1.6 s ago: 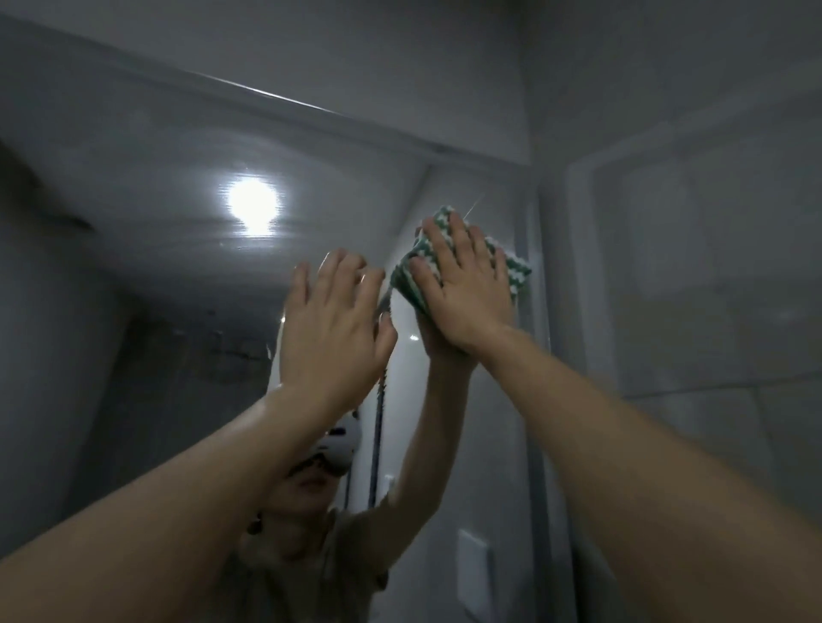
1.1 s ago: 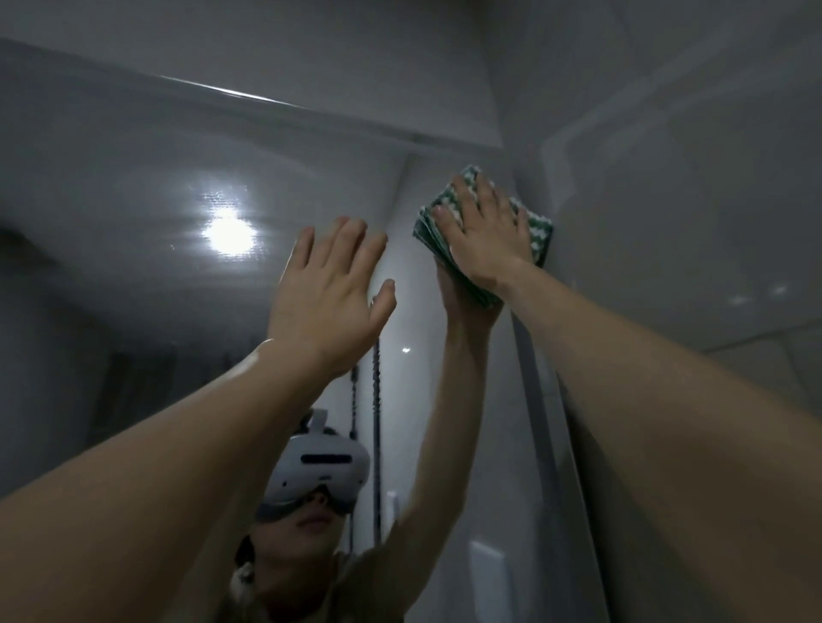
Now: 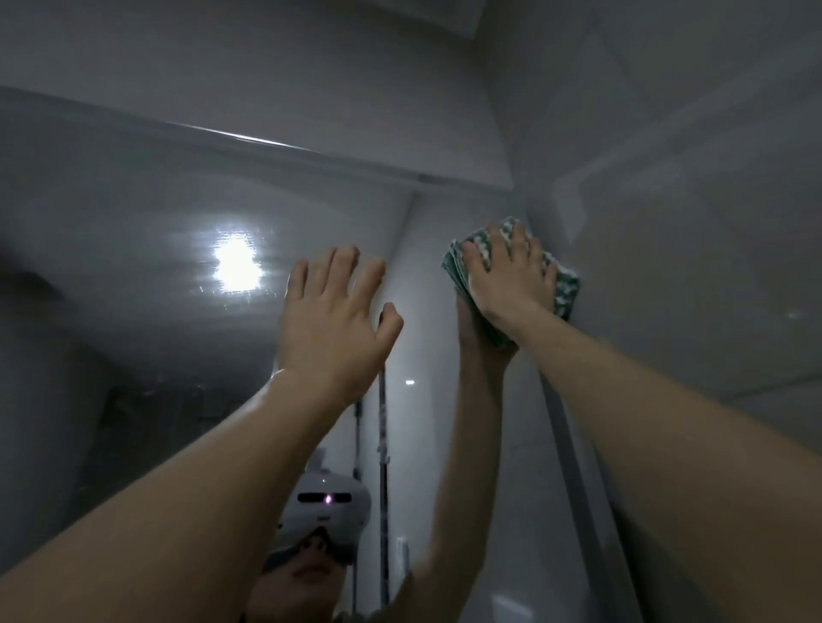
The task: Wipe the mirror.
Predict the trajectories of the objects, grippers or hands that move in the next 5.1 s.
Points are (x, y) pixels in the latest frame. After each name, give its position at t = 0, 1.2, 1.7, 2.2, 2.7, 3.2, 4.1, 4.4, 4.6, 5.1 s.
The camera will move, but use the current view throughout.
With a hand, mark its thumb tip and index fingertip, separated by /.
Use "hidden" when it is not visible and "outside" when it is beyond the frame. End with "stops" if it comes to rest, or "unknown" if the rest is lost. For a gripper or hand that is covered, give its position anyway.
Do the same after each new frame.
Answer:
green and white striped rag: (510, 276) (389, 205) (500, 214) (428, 215) (70, 155) (167, 181) (219, 208) outside outside (287, 276)
left hand: (387, 303)/(373, 275) (386, 299)/(371, 261) (384, 303)/(372, 262) (302, 302)/(297, 282) outside/(23, 279) (30, 324)/(46, 284) outside outside outside (99, 396)/(134, 332)
right hand: (468, 246)/(492, 223) (344, 190)/(355, 152) (461, 185)/(479, 169) (382, 187)/(407, 166) outside/(13, 91) (86, 167)/(108, 122) (143, 167)/(196, 148) outside outside (219, 259)/(248, 213)

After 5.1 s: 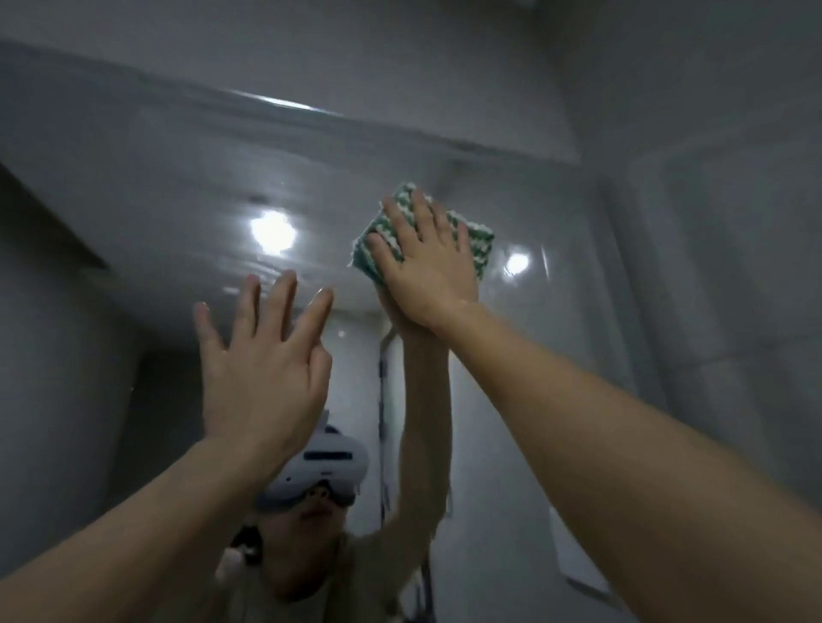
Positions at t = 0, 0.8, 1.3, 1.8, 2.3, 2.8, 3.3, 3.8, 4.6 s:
green and white striped rag: (421, 247) (434, 487) outside outside outside outside outside outside (262, 561)
left hand: (314, 339)/(315, 292) (311, 597)/(325, 504) outside outside outside outside outside outside (83, 573)/(123, 471)
right hand: (373, 233)/(386, 192) (359, 505)/(386, 427) outside outside outside outside outside outside (161, 591)/(213, 485)

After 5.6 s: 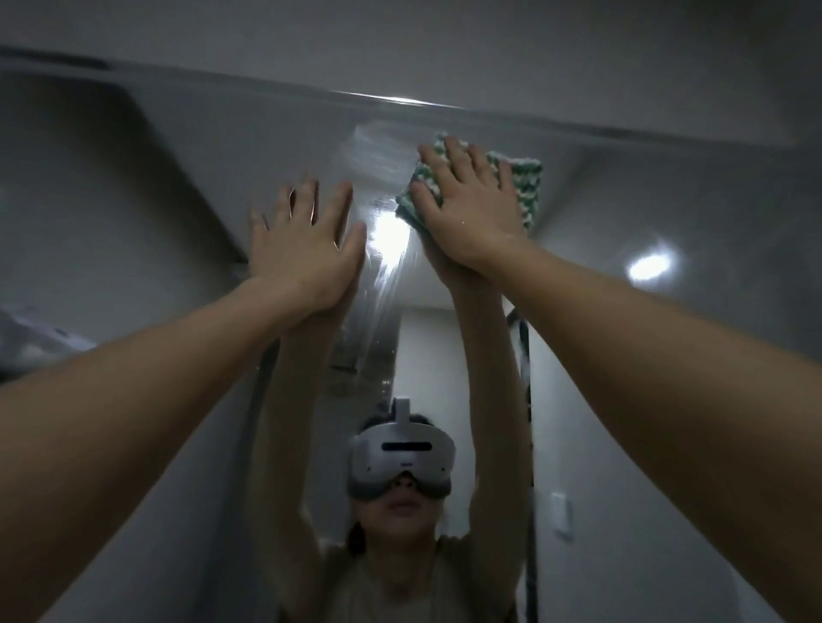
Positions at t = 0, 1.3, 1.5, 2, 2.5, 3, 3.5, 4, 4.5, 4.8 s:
green and white striped rag: (473, 193) (385, 154) (378, 141) (239, 290) (97, 604) outside outside outside outside outside
left hand: (357, 220)/(344, 175) (227, 220)/(220, 176) (217, 198)/(213, 157) (109, 358)/(119, 302) outside outside outside outside outside outside
right hand: (417, 179)/(426, 139) (329, 146)/(336, 109) (323, 129)/(339, 92) (158, 301)/(181, 238) outside/(2, 561) outside outside outside outside outside

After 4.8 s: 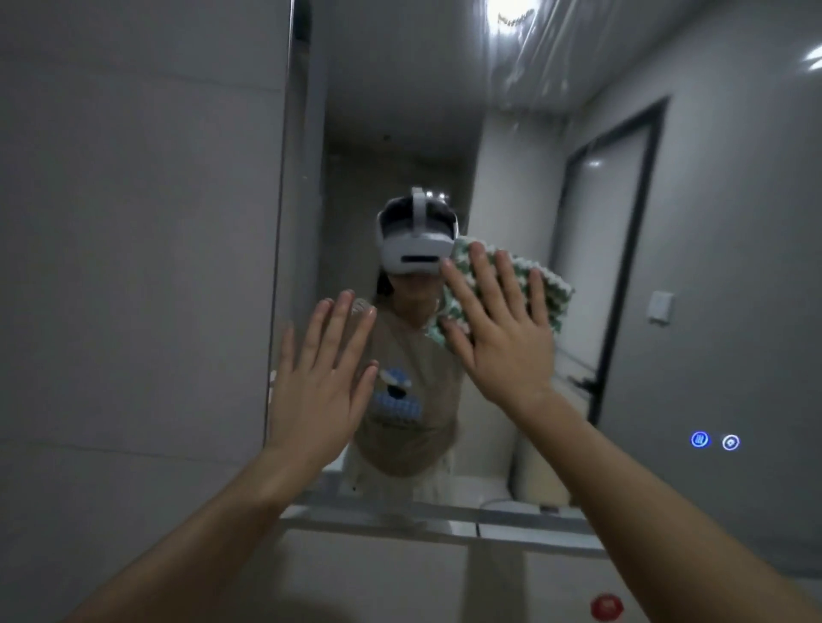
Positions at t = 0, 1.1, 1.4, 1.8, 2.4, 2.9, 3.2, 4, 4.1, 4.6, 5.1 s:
green and white striped rag: (501, 298) (346, 194) (426, 114) (623, 46) outside outside outside outside outside outside outside
left hand: (371, 364)/(363, 307) (295, 259)/(257, 206) (366, 209)/(330, 145) (450, 161)/(423, 97) (357, 75)/(347, 24) (372, 68)/(368, 18) (486, 25)/outside outside outside outside (459, 4)/outside
right hand: (448, 311)/(454, 261) (287, 210)/(290, 150) (367, 126)/(374, 68) (566, 23)/outside outside outside outside outside outside outside outside

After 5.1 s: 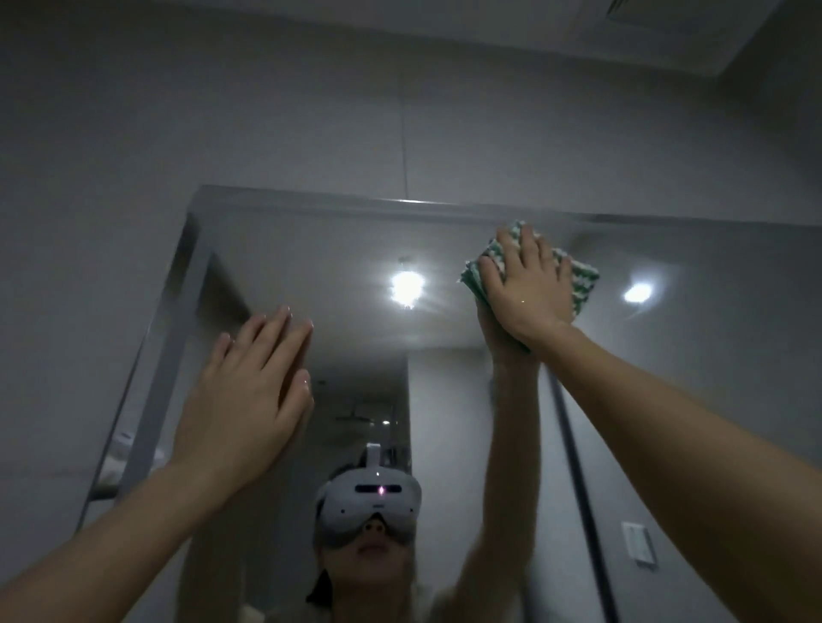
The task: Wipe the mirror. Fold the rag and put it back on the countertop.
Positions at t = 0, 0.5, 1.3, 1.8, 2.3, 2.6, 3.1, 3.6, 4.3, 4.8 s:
green and white striped rag: (528, 277) (466, 528) outside outside outside outside outside hidden hidden hidden
left hand: (304, 368)/(300, 321) outside/(341, 571) outside outside outside outside unknown
right hand: (486, 256)/(502, 224) (397, 561)/(405, 475) outside outside outside outside unknown

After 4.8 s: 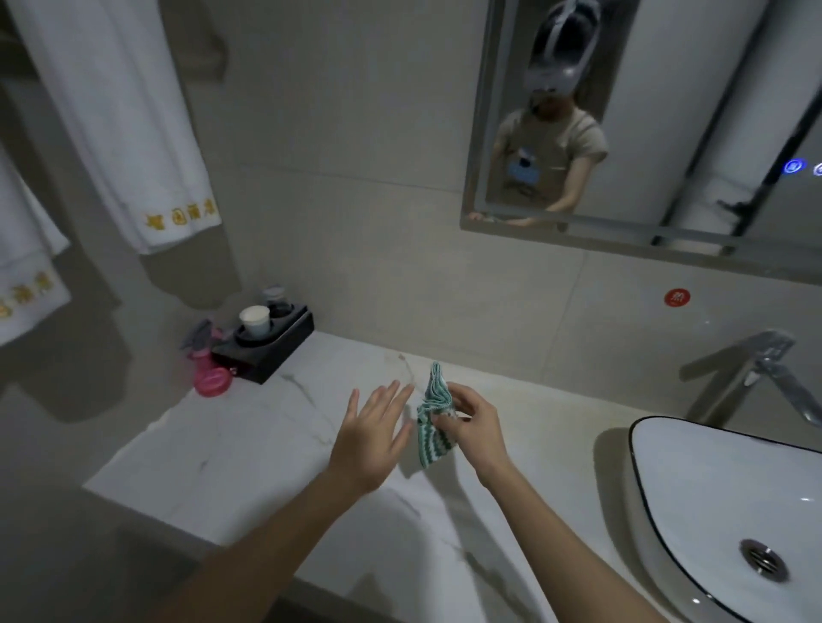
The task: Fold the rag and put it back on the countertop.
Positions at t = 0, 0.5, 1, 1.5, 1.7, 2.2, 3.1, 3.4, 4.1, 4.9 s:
green and white striped rag: (434, 416) (359, 407) (360, 413) (376, 423) (379, 413) (375, 400) (359, 417) (305, 413) (364, 395) (382, 407)
left hand: (412, 418)/(407, 401) (351, 408)/(356, 394) (362, 393)/(360, 390) (379, 395)/(375, 393) (365, 385)/(363, 385) (316, 358)/(316, 359) (311, 346)/(314, 346) (354, 330)/(357, 331) (395, 317)/(393, 318) (377, 317)/(374, 316)
right hand: (435, 422)/(440, 389) (363, 424)/(365, 388) (366, 409)/(370, 404) (393, 402)/(386, 404) (410, 398)/(403, 402) (456, 395)/(450, 400) (484, 411)/(479, 414) (438, 435)/(434, 433) (373, 423)/(386, 405) (405, 444)/(408, 439)

